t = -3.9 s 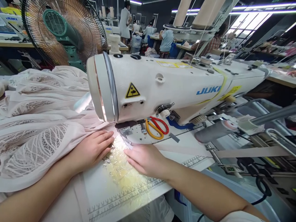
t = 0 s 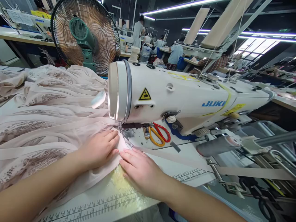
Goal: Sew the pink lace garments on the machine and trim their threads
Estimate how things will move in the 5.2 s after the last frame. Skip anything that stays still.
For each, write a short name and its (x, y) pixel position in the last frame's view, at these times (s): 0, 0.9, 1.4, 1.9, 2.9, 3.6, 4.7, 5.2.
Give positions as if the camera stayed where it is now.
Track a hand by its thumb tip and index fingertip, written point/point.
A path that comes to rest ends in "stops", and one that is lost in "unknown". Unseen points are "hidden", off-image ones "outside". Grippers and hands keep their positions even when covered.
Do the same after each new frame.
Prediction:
pink lace bra: (65, 166) (62, 164) (64, 164) (66, 156) (48, 158) (55, 127) (32, 145) (32, 145)
left hand: (116, 149)/(119, 139) (118, 150)/(120, 139) (117, 149)/(120, 138) (118, 150)/(120, 149) (71, 185)/(77, 167) (67, 147)/(75, 134) outside/(25, 186) (54, 164)/(65, 149)
right hand: (124, 174)/(119, 165) (125, 173)/(121, 167) (125, 171)/(121, 164) (123, 167)/(120, 153) outside outside/(139, 217) (139, 187)/(136, 182) (119, 152)/(116, 154)

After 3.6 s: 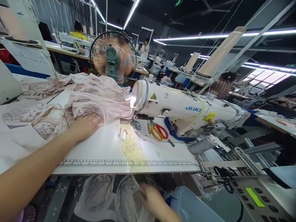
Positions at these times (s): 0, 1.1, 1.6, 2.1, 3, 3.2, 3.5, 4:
pink lace bra: (113, 199) (97, 154) (87, 136) (86, 131) (89, 126) (91, 126) (94, 123) (96, 119)
left hand: (98, 125)/(102, 119) (86, 140)/(89, 132) (104, 124)/(106, 120) (128, 138)/(129, 132) (131, 131)/(131, 126) (129, 130)/(129, 131) (122, 137)/(132, 134) (123, 132)/(132, 131)
right hand: (139, 196)/(138, 190) (145, 151)/(142, 152) (131, 136)/(128, 137) (136, 159)/(133, 149) (131, 154)/(130, 142) (126, 151)/(128, 137) (124, 150)/(126, 140) (130, 148)/(127, 145)

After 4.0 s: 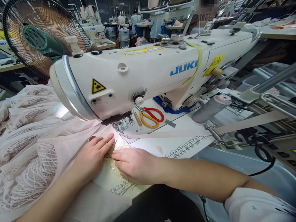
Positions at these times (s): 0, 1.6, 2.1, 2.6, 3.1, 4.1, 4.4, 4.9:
pink lace bra: (42, 170) (37, 193) outside (67, 197) (67, 193) (63, 182) (66, 179) (65, 176)
left hand: (103, 149)/(116, 140) (58, 184)/(73, 162) outside/(17, 174) (95, 143)/(102, 138) (97, 133)/(100, 132) (111, 146)/(112, 142) (114, 146)/(115, 137) (114, 146)/(114, 136)
right hand: (119, 171)/(116, 165) (107, 221)/(105, 217) (142, 193)/(146, 196) (124, 165)/(121, 159) (112, 178)/(104, 154) (120, 178)/(115, 159) (121, 173)/(116, 156) (121, 173)/(116, 158)

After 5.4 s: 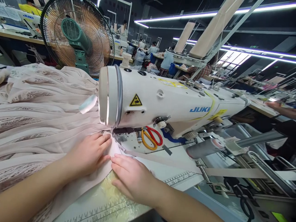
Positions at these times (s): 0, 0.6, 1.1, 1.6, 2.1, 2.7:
pink lace bra: (51, 173) (39, 174) (39, 166) (27, 175) (13, 161) (34, 146)
left hand: (109, 154)/(111, 142) (109, 166)/(114, 161) (103, 149)/(111, 148) (80, 186)/(86, 178) (69, 162)/(80, 148) (70, 158)/(82, 145)
right hand: (112, 182)/(110, 167) (114, 175)/(112, 160) (113, 177)/(112, 161) (114, 177)/(110, 162) (114, 178)/(109, 166) (125, 168)/(121, 160)

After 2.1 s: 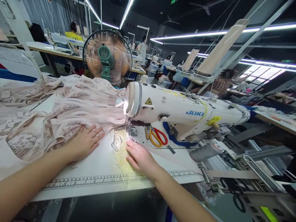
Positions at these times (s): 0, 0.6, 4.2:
red and yellow scissors: (157, 136) (157, 136) (131, 146)
pink lace bra: (69, 133) (78, 127) hidden
left hand: (97, 141)/(104, 134) (98, 139)/(105, 133) (48, 156)/(43, 140)
right hand: (128, 157)/(124, 149) (137, 152)/(133, 147) (130, 150)/(134, 144)

